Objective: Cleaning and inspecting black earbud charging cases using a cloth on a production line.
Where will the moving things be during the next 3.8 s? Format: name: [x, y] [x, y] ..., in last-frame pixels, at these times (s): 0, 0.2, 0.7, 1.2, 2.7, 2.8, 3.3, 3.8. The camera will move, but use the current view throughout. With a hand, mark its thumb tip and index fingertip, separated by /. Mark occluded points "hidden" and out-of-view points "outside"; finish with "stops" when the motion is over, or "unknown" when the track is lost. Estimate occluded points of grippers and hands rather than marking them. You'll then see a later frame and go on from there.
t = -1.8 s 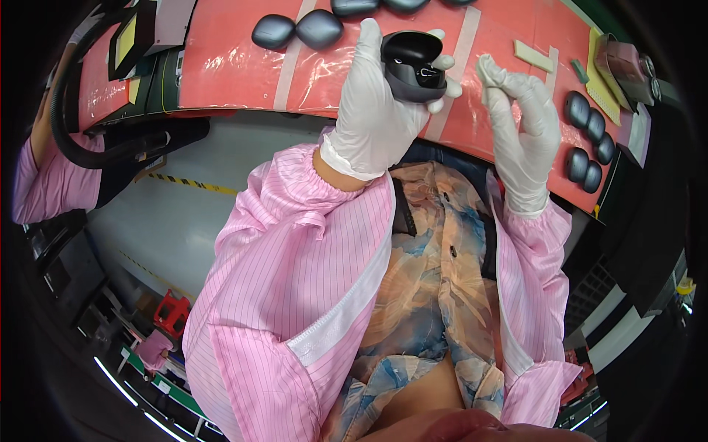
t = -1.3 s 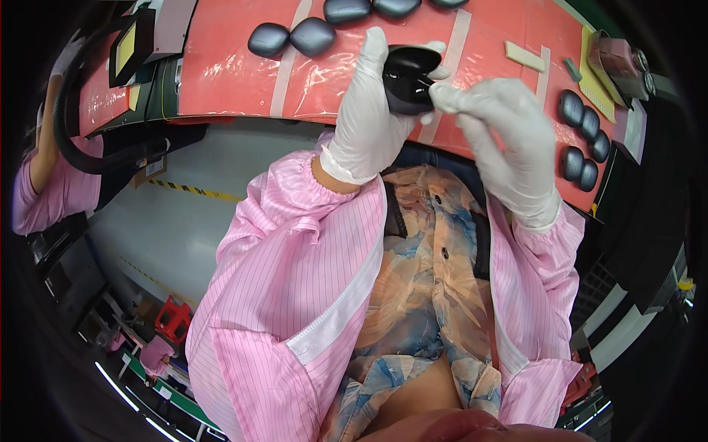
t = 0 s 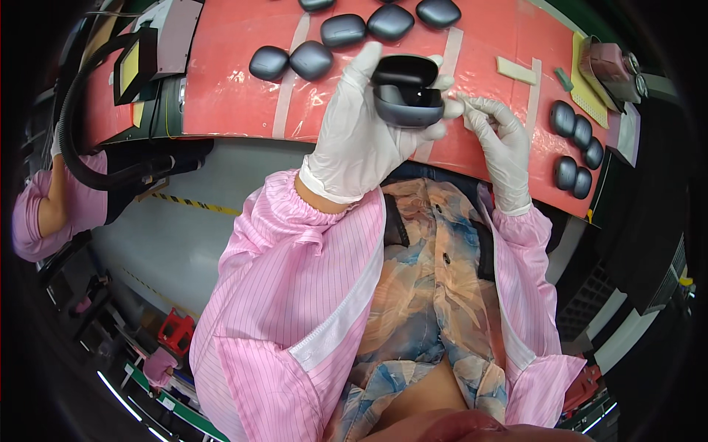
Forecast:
dark glossy earbud charging case: [407, 92] [419, 91] [430, 97] [417, 93] [396, 101] [396, 101] [407, 107] [416, 106]
small white cleaning cloth: [466, 107] [479, 84] [471, 87] [431, 92] [460, 75] [459, 74] [439, 76] [469, 78]
left hand: [370, 48]/[436, 64] [408, 68]/[441, 56] [422, 70]/[454, 62] [401, 71]/[447, 77] [375, 62]/[430, 73] [374, 62]/[430, 74] [367, 59]/[428, 78] [433, 122]/[431, 73]
right hand: [473, 113]/[468, 99] [479, 107]/[476, 85] [469, 108]/[464, 84] [458, 101]/[440, 76] [467, 97]/[472, 71] [464, 92]/[463, 71] [440, 106]/[421, 85] [470, 95]/[463, 69]

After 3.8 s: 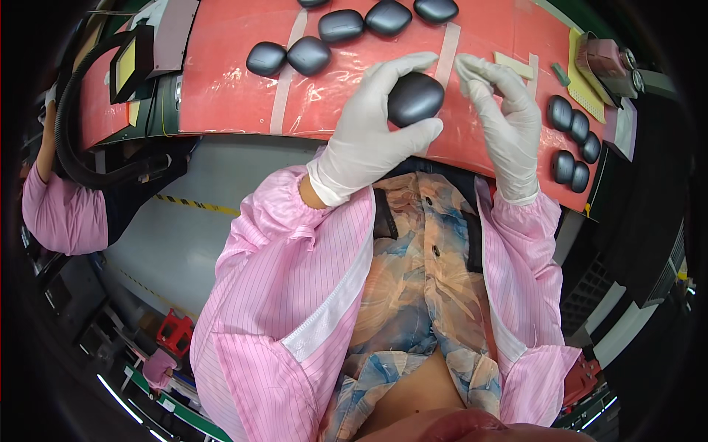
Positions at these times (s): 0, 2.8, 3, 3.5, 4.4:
dark glossy earbud charging case: [415, 99] [549, 138] stops
left hand: [431, 115]/[428, 67] outside outside unknown
right hand: [468, 89]/[460, 63] [439, 141]/[436, 137] [441, 142]/[441, 137] [427, 151]/[428, 146] [397, 139]/[394, 131]

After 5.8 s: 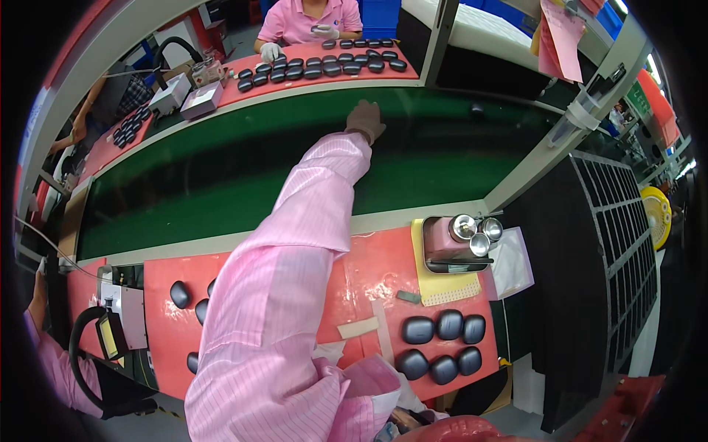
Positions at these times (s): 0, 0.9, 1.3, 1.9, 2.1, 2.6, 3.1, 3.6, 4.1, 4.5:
dark glossy earbud charging case: hidden [295, 410] [298, 408] [291, 403] [329, 406] [221, 430] [176, 389] [192, 409] [259, 395] [265, 396]
small white cleaning cloth: [330, 352] [330, 352] [330, 352] [330, 352] [330, 352] [323, 352] [326, 360] [468, 203] [273, 403] [274, 410]
left hand: [384, 130]/[375, 110] [305, 429]/[287, 399] [309, 435]/[293, 411] [313, 421]/[295, 398] [338, 433]/[322, 406] [204, 423]/[239, 418] [179, 383]/[171, 386] [164, 402]/[188, 378] [224, 376]/[264, 373] [230, 377]/[269, 370]
right hand: [370, 394]/[360, 386] [315, 410]/[297, 387] [308, 403]/[300, 375] [316, 417]/[298, 395] [344, 384]/[326, 367] [327, 358]/[321, 349] [336, 366]/[326, 360] [472, 211]/[472, 196] [302, 401]/[267, 407] [297, 413]/[270, 415]

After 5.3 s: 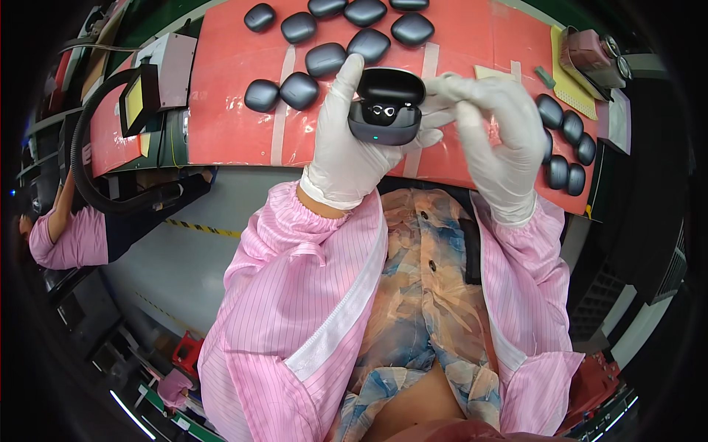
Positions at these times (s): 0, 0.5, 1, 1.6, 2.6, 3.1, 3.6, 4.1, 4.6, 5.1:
dark glossy earbud charging case: [386, 107] [392, 117] [401, 109] [392, 111] [393, 103] [388, 118] [390, 103] [395, 103] [411, 86] [393, 101]
small white cleaning cloth: [440, 88] [417, 114] [422, 123] [456, 96] [398, 118] [437, 106] [482, 107] [613, 51] [403, 112] [433, 107]
left hand: [365, 62]/[424, 70] [352, 69]/[417, 93] [397, 88]/[419, 78] [334, 81]/[413, 68] [360, 89]/[412, 66] [325, 101]/[415, 69] [328, 73]/[416, 60] [353, 75]/[415, 55] [371, 63]/[427, 61] [402, 119]/[408, 56]
right hand: [461, 106]/[452, 87] [441, 131]/[417, 112] [436, 134]/[423, 119] [459, 114]/[456, 88] [430, 134]/[409, 113] [449, 124]/[435, 109] [487, 119]/[475, 100] [612, 52]/[613, 46] [440, 115]/[410, 98] [425, 114]/[417, 96]

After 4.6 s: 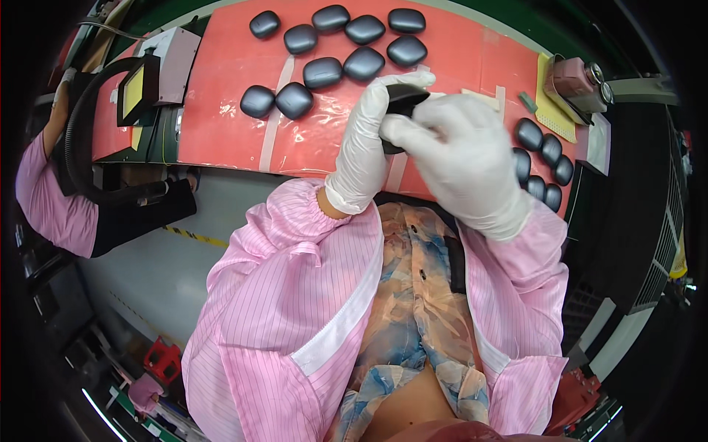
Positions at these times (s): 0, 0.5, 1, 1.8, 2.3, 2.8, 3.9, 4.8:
dark glossy earbud charging case: [402, 106] [385, 119] [380, 122] [378, 103] [383, 114] [384, 118] [385, 129] [370, 116]
small white cleaning cloth: [393, 129] [420, 127] [403, 123] [395, 133] [397, 124] [392, 148] [373, 167] [409, 135]
left hand: [368, 82]/[418, 83] [393, 136]/[402, 79] [353, 112]/[396, 81] [362, 111]/[393, 64] [338, 102]/[393, 67] [354, 130]/[406, 73] [311, 124]/[411, 87] [317, 75]/[385, 86]
right hand: [426, 135]/[400, 117] [412, 133]/[406, 116] [424, 139]/[410, 123] [403, 149]/[394, 133] [420, 140]/[407, 124] [416, 158]/[395, 147] [391, 180]/[382, 171] [429, 149]/[411, 131]

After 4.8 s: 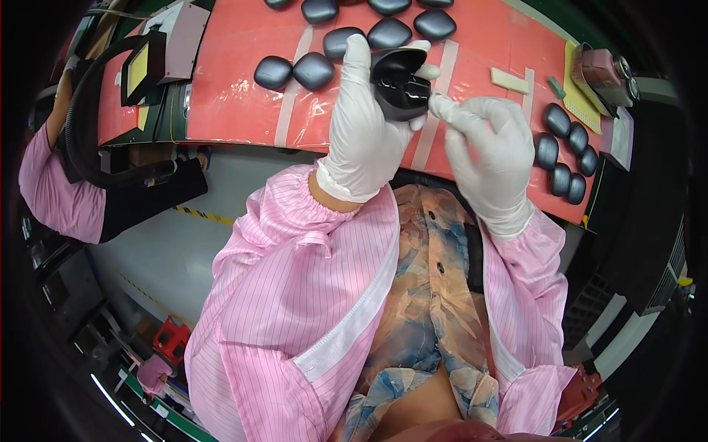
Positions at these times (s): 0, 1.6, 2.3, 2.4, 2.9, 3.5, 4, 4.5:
dark glossy earbud charging case: [400, 84] [433, 135] [427, 109] [423, 99] [422, 102] [413, 107] [398, 91] [417, 96]
small white cleaning cloth: [441, 107] [532, 110] [463, 115] [458, 107] hidden hidden hidden [467, 104]
left hand: [341, 38]/[416, 53] [404, 66]/[475, 123] [383, 60]/[452, 99] [378, 52]/[448, 88] [333, 61]/[475, 75] [312, 49]/[468, 77] [352, 39]/[451, 58] [401, 74]/[440, 66]
right hand: [461, 124]/[444, 103] [506, 135]/[514, 114] [478, 127]/[475, 115] [465, 123]/[463, 112] [454, 113]/[451, 101] [460, 110]/[456, 92] [462, 113]/[458, 97] [478, 117]/[484, 83]

